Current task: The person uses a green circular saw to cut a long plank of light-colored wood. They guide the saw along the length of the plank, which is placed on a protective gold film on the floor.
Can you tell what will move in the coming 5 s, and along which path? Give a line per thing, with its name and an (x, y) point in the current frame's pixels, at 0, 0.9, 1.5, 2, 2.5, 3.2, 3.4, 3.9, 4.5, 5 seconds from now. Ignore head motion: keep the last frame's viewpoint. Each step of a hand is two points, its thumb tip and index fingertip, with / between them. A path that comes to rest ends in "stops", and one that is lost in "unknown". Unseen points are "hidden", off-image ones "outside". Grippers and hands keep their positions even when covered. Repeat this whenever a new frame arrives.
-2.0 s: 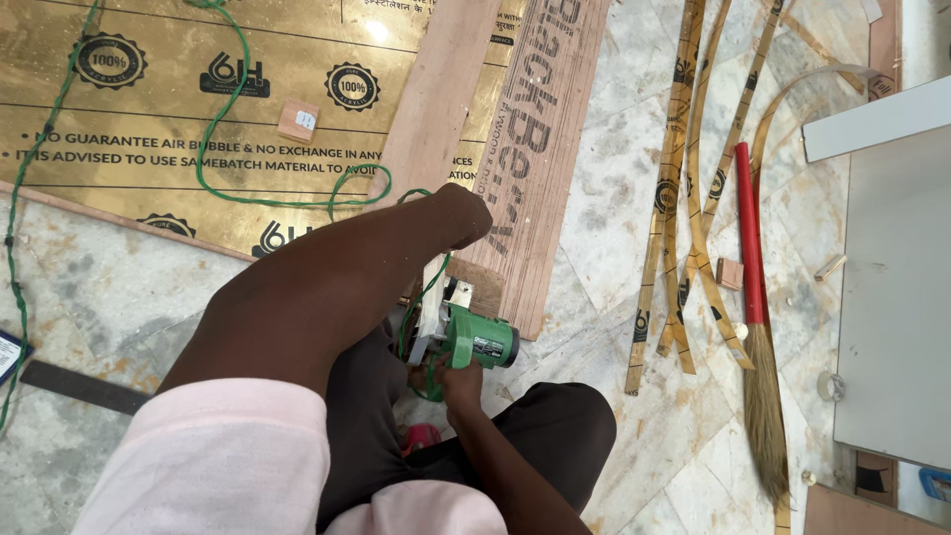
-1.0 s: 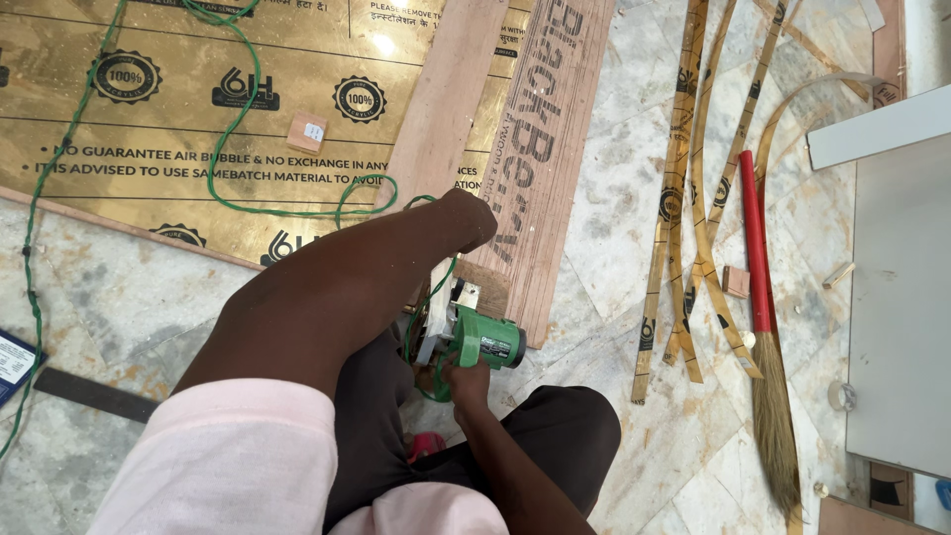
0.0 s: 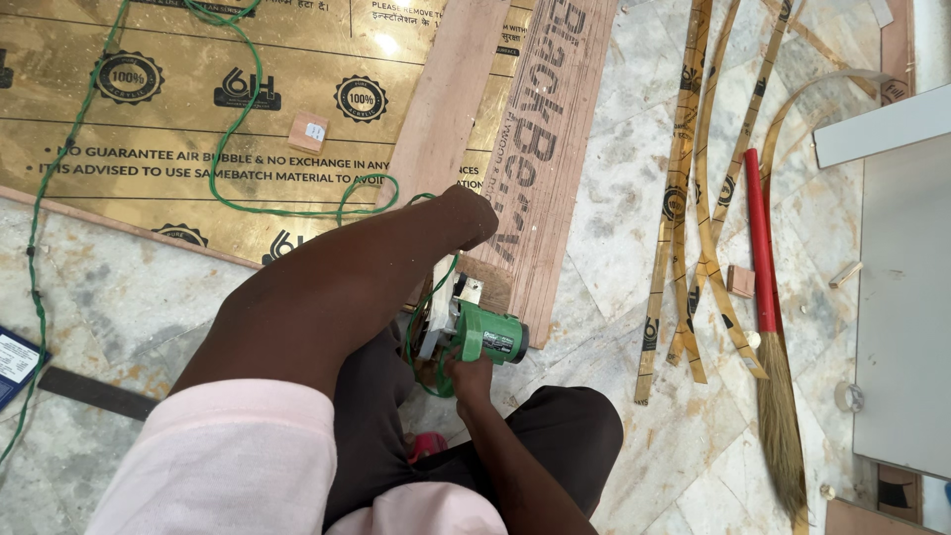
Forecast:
green circular saw: (473, 331) (475, 320) (477, 318) (478, 319) (484, 303) (475, 306) (471, 316) (476, 303) (478, 296) (481, 293)
green power cord: (452, 265) (448, 257) (448, 259) (451, 261) (456, 246) (444, 259) (446, 261) (451, 251) (451, 242) (448, 235)
left hand: (452, 247)/(463, 236) (450, 238)/(458, 231) (450, 238)/(460, 231) (452, 240)/(459, 238) (451, 230)/(463, 227) (438, 246)/(450, 238) (439, 245)/(452, 240) (445, 232)/(457, 228) (445, 223)/(456, 220) (442, 215)/(452, 210)
right hand: (447, 367)/(451, 353) (449, 350)/(455, 341) (451, 349)/(456, 339) (453, 350)/(457, 343) (455, 329)/(460, 324) (446, 317)/(452, 309) (441, 317)/(447, 308) (448, 327)/(453, 320) (449, 321)/(454, 312) (451, 319)/(456, 311)

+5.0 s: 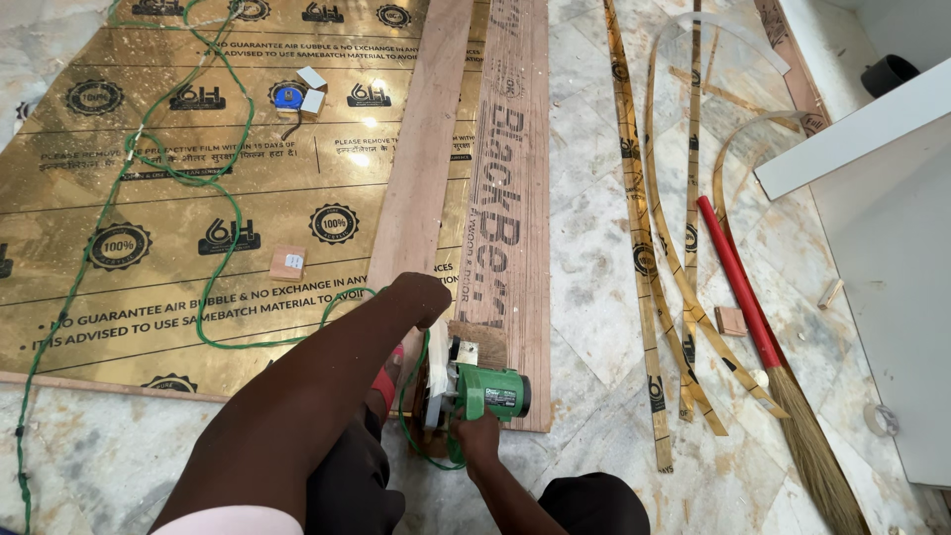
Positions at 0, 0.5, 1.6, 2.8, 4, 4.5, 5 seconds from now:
green power cord: (425, 342) (425, 344) (424, 342) (392, 340) (400, 343) (405, 342) (405, 337)
left hand: (414, 324)/(423, 317) (414, 325)/(422, 316) (413, 328)/(421, 318) (379, 315)/(386, 309) (389, 317)/(396, 312) (398, 313)/(410, 305) (396, 310)/(405, 306)

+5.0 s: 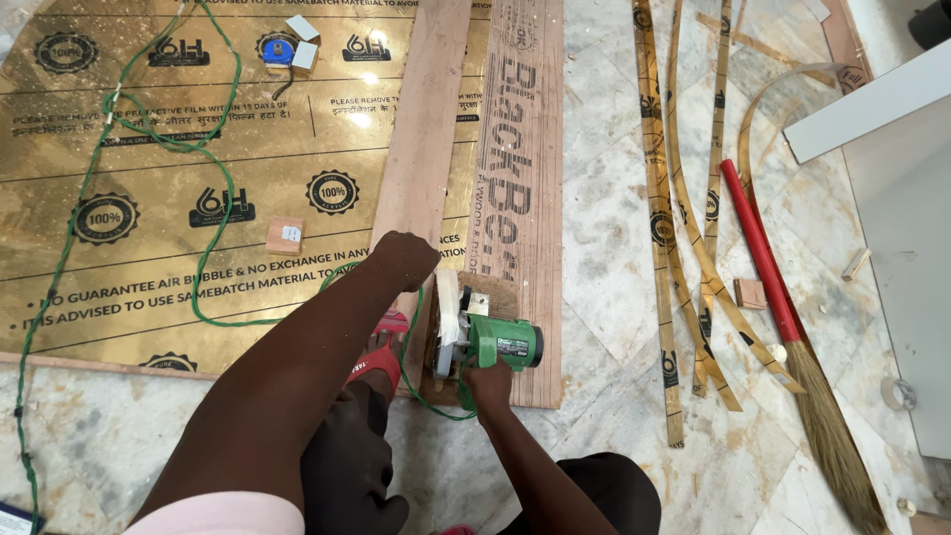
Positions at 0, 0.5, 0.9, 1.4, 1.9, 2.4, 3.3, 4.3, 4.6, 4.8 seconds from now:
green circular saw: (486, 339) (486, 339) (485, 341) (483, 341) (483, 338) (483, 334) (483, 332) (479, 330) (476, 326) (475, 322)
green power cord: (418, 302) (412, 296) (415, 291) (418, 292) (415, 295) (415, 296) (411, 299) (407, 291) (404, 280) (391, 280)
left hand: (408, 274)/(417, 270) (403, 273)/(412, 270) (402, 274)/(404, 271) (405, 274)/(408, 273) (405, 276)/(407, 276) (402, 278)/(401, 279) (401, 282)/(401, 283) (387, 278)/(390, 278) (381, 269)/(383, 271) (369, 274)/(371, 277)
right hand: (464, 373)/(470, 362) (464, 372)/(469, 364) (465, 375)/(469, 366) (463, 376)/(467, 363) (463, 369)/(472, 350) (463, 370)/(475, 344) (481, 336)/(492, 318) (477, 336)/(480, 318) (471, 337)/(474, 320) (470, 336)/(472, 320)

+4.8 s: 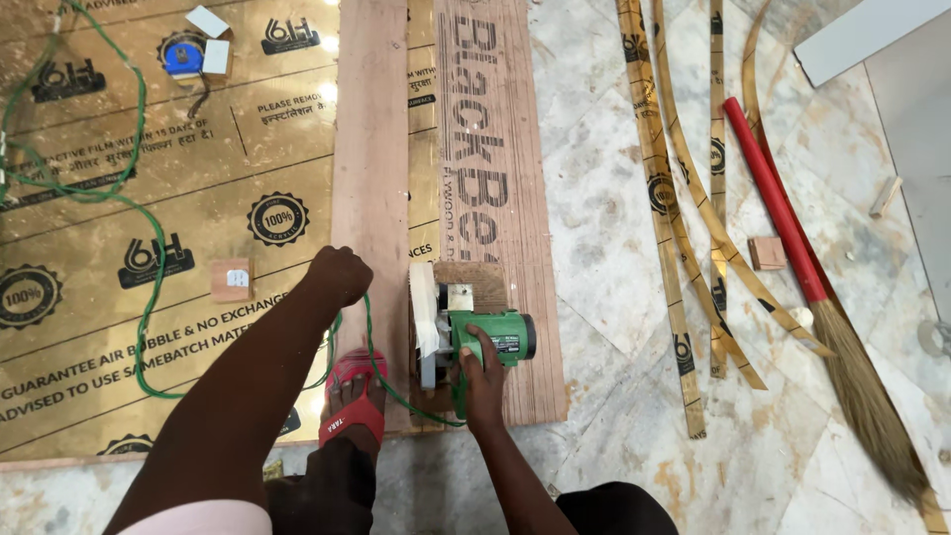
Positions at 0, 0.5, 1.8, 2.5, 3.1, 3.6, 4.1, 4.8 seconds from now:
green circular saw: (470, 334) (466, 330) (463, 326) (460, 328) (455, 327) (452, 321) stops
green power cord: (367, 309) (371, 270) (377, 255) (371, 259) (378, 241) (366, 216) stops
left hand: (346, 290)/(350, 291) (348, 286)/(352, 286) (354, 276)/(361, 277) (344, 278)/(350, 281) (360, 260)/(366, 261) (426, 267)/(416, 255) (419, 263)/(419, 261) (260, 143)/(250, 142)
right hand: (465, 352)/(466, 330) (462, 349)/(463, 329) (460, 344)/(462, 324) (455, 348)/(458, 327) (446, 351)/(451, 330) stops

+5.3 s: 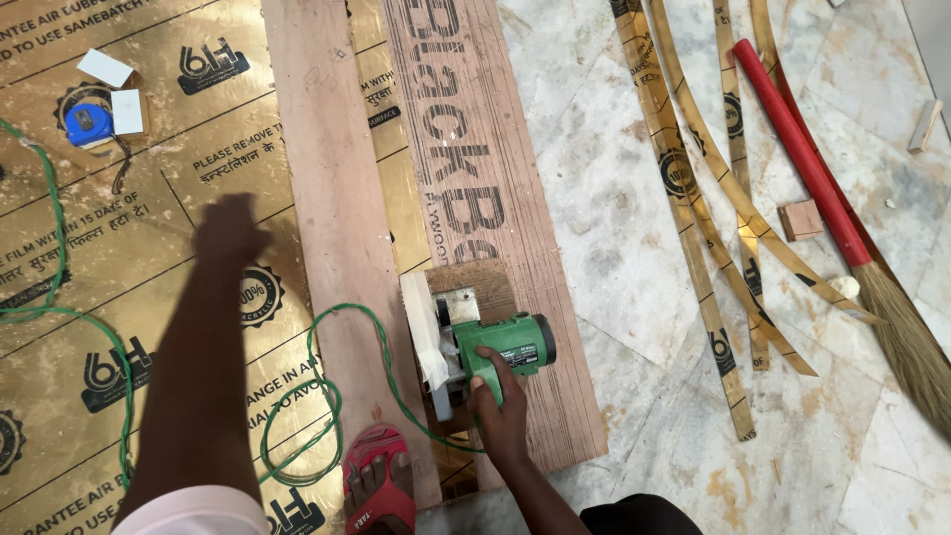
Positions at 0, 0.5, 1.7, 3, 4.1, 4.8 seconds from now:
green circular saw: (477, 343) (473, 343) (471, 333) (469, 319) (467, 317) (465, 311)
left hand: (274, 237)/(250, 203) (352, 290)/(355, 215) (356, 294)/(359, 213) (358, 296)/(360, 215) (358, 299)/(364, 222) (357, 302)/(364, 222)
right hand: (475, 380)/(477, 351) (474, 379)/(474, 350) (470, 368)/(472, 339) (470, 347)/(470, 318) (471, 339)/(470, 312) (470, 330)/(469, 305)

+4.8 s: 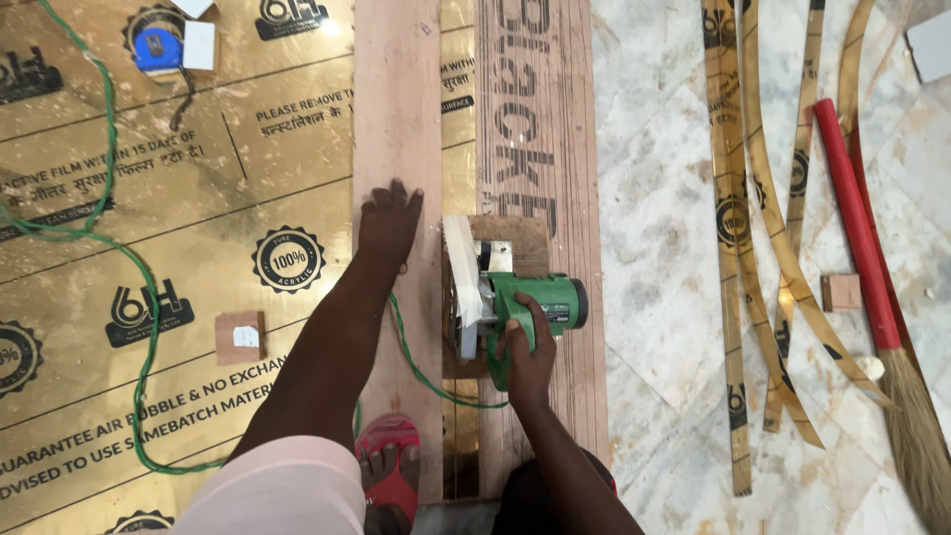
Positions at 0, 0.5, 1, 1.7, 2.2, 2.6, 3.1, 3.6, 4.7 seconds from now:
green circular saw: (510, 300) (511, 298) (514, 292) (514, 287) (514, 283) (512, 278) (512, 273) (504, 271) (498, 282)
left hand: (394, 267)/(417, 189) (395, 263)/(417, 193) (399, 271)/(416, 196) (399, 273)/(418, 200) (419, 229)/(417, 175) (422, 205)/(418, 152) (417, 224)/(425, 146) (409, 229)/(424, 140) (403, 248)/(403, 150)

